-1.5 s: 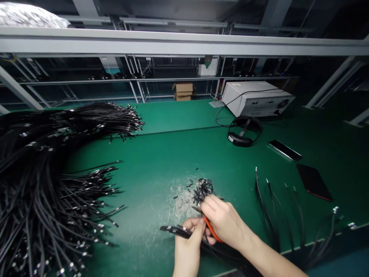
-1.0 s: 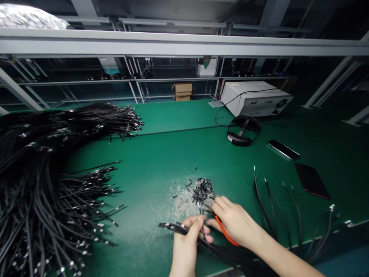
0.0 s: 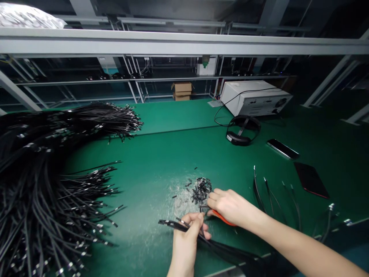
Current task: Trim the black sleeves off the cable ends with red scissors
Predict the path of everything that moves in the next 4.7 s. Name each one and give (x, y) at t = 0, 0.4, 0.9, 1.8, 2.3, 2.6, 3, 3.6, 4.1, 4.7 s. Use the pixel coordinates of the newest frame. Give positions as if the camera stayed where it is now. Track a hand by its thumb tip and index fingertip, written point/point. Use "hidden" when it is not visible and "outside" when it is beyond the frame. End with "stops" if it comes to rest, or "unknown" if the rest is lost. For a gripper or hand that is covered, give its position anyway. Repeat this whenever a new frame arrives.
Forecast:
red-handled scissors: (219, 215) (220, 210) (223, 214) (220, 227) (225, 226) (226, 226) (224, 228) (226, 226) (223, 219) (220, 211)
small bundle of black cables: (196, 234) (196, 232) (197, 235) (199, 235) (199, 236) (199, 236) (199, 237) (197, 236) (198, 233) (198, 224)
left hand: (204, 213)/(205, 218) (203, 211)/(204, 215) (206, 216)/(208, 220) (212, 219)/(210, 231) (213, 220)/(210, 229) (212, 220)/(210, 227) (212, 221)/(208, 221) (207, 216)/(206, 219) (208, 214)/(207, 220) (205, 207)/(205, 213)
right hand: (211, 213)/(214, 209) (206, 206)/(210, 206) (207, 208)/(206, 211) (204, 214)/(208, 213) (208, 211)/(217, 223) (209, 211)/(219, 221) (211, 212)/(217, 221) (218, 213)/(220, 214) (216, 209)/(218, 212) (213, 206)/(216, 205)

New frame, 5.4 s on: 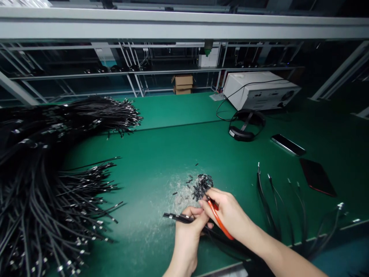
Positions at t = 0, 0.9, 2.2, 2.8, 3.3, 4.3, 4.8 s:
red-handled scissors: (217, 216) (231, 225) (225, 219) (224, 216) (227, 214) (228, 223) (229, 215)
small bundle of black cables: (199, 225) (200, 233) stops
left hand: (209, 209)/(203, 215) (209, 216)/(211, 220) (209, 217)/(210, 221) (209, 216)/(209, 219) (211, 217)/(208, 217) (212, 217)/(213, 222) (206, 217)/(209, 219)
right hand: (202, 202)/(207, 208) (218, 217)/(223, 214) (218, 207)/(220, 211) (219, 205)/(220, 209) (205, 205)/(206, 210) (214, 206)/(221, 215) (218, 202)/(217, 205)

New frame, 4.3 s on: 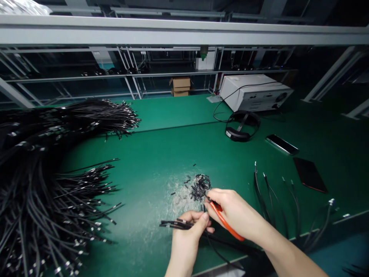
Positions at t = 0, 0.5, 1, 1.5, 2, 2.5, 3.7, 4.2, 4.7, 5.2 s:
red-handled scissors: (223, 219) (223, 212) (220, 216) (227, 213) (264, 194) (217, 205) (224, 214) (219, 218) (221, 215) (221, 210)
left hand: (208, 213)/(209, 218) (202, 213)/(205, 216) (205, 214)/(207, 216) (208, 214)/(209, 217) (205, 213)/(208, 212) (207, 212)/(210, 215) (201, 211)/(204, 213) (205, 213)/(208, 215) (204, 212)/(207, 215) (205, 212)/(203, 214)
right hand: (209, 203)/(216, 211) (214, 200)/(212, 202) (217, 204)/(215, 208) (213, 203)/(213, 206) (254, 179)/(258, 185) (202, 192)/(206, 199) (211, 205)/(215, 205) (213, 208)/(215, 211) (214, 204)/(217, 208) (201, 201)/(203, 207)

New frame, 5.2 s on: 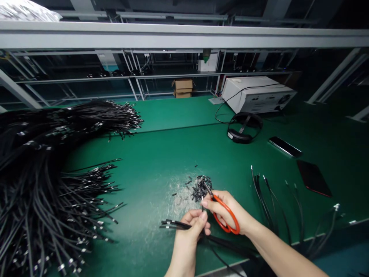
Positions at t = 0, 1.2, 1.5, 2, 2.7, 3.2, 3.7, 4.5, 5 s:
left hand: (206, 213)/(205, 214) (208, 213)/(206, 216) (208, 214)/(207, 215) (203, 213)/(207, 214) (205, 213)/(210, 215) (206, 212)/(209, 214) (208, 214)/(209, 216) (210, 214)/(214, 221) (209, 215)/(216, 222)
right hand: (203, 202)/(205, 208) (207, 206)/(208, 208) (208, 207)/(211, 211) (215, 206)/(215, 204) (217, 205)/(217, 209) (206, 201)/(207, 209) (208, 209)/(208, 210) (213, 202)/(211, 203) (223, 205)/(218, 204)

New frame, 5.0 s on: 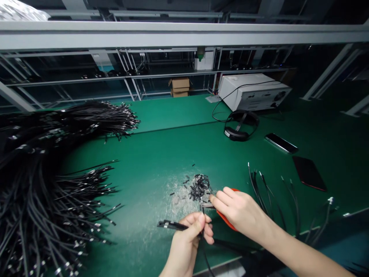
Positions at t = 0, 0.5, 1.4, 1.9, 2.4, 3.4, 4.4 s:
red-handled scissors: (224, 212) (226, 212) (217, 208) (217, 184) (213, 210) (215, 207) (219, 220)
small bundle of black cables: (196, 232) (197, 231) (197, 232) (197, 244) (191, 231) (191, 237) (195, 235)
left hand: (204, 214)/(210, 221) (207, 213)/(212, 221) (209, 212)/(207, 214) (208, 219)/(209, 225) (200, 210)/(201, 210) (199, 213)/(203, 218) (200, 212)/(203, 211)
right hand: (219, 204)/(213, 202) (213, 203)/(207, 199) (199, 196)/(203, 200) (199, 173)/(202, 185) (194, 199)/(200, 205) (193, 198)/(197, 204) (210, 213)/(215, 210)

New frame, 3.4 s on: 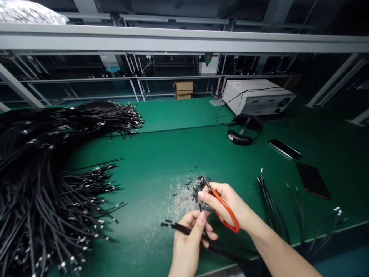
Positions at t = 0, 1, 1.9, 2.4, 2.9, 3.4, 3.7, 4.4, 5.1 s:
red-handled scissors: (222, 207) (224, 222) (225, 215) (222, 209) (230, 214) (229, 222) (218, 226) (223, 222) (224, 214)
small bundle of black cables: (198, 235) (200, 235) (200, 233) (199, 231) (200, 234) (199, 236) (198, 234) (199, 234) (199, 227)
left hand: (206, 213)/(209, 218) (206, 212)/(208, 211) (207, 213)/(206, 213) (209, 212)/(207, 212) (209, 214)/(212, 218) (208, 214)/(211, 220) (210, 215)/(207, 215) (207, 214)/(208, 216) (204, 209)/(204, 211)
right hand: (201, 197)/(204, 203) (215, 214)/(219, 211) (217, 209)/(219, 207) (204, 200)/(205, 205) (211, 203)/(208, 204) (213, 208)/(213, 214) (210, 213)/(211, 218) (215, 212)/(218, 213) (211, 204)/(215, 207)

